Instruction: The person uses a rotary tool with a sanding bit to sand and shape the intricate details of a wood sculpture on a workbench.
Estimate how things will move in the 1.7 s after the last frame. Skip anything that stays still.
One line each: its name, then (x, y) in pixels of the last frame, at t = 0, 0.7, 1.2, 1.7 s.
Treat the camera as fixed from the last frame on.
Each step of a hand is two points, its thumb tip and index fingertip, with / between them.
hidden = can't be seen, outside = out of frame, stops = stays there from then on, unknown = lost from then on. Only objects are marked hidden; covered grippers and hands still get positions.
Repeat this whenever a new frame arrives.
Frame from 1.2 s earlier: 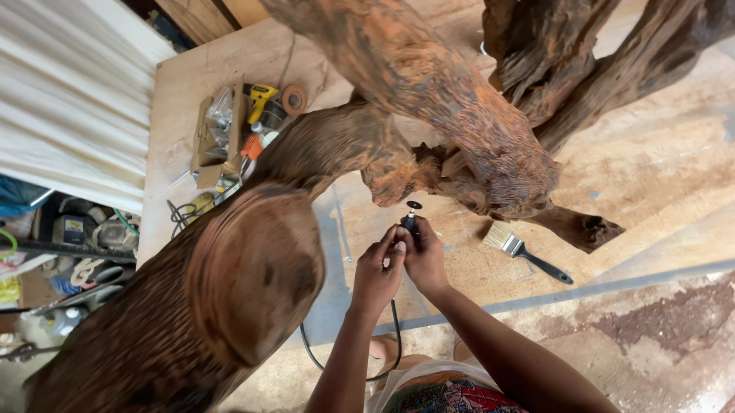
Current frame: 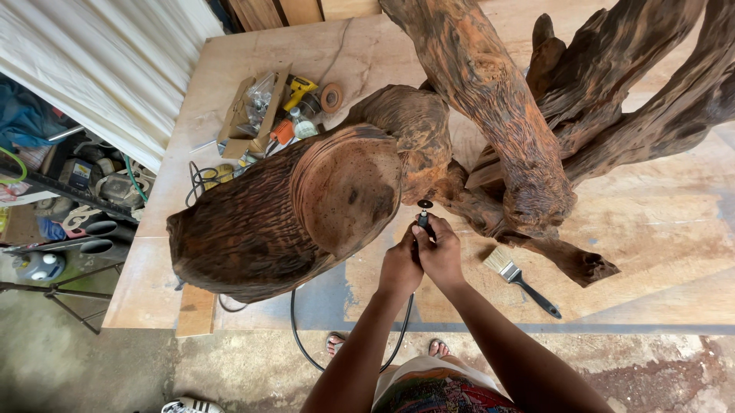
left hand: (419, 254)/(415, 225) (406, 250)/(405, 226) (396, 247)/(396, 223) (396, 247)/(397, 224)
right hand: (418, 230)/(418, 221) (413, 226)/(410, 223) (408, 224)/(404, 221) (407, 222)/(402, 221)

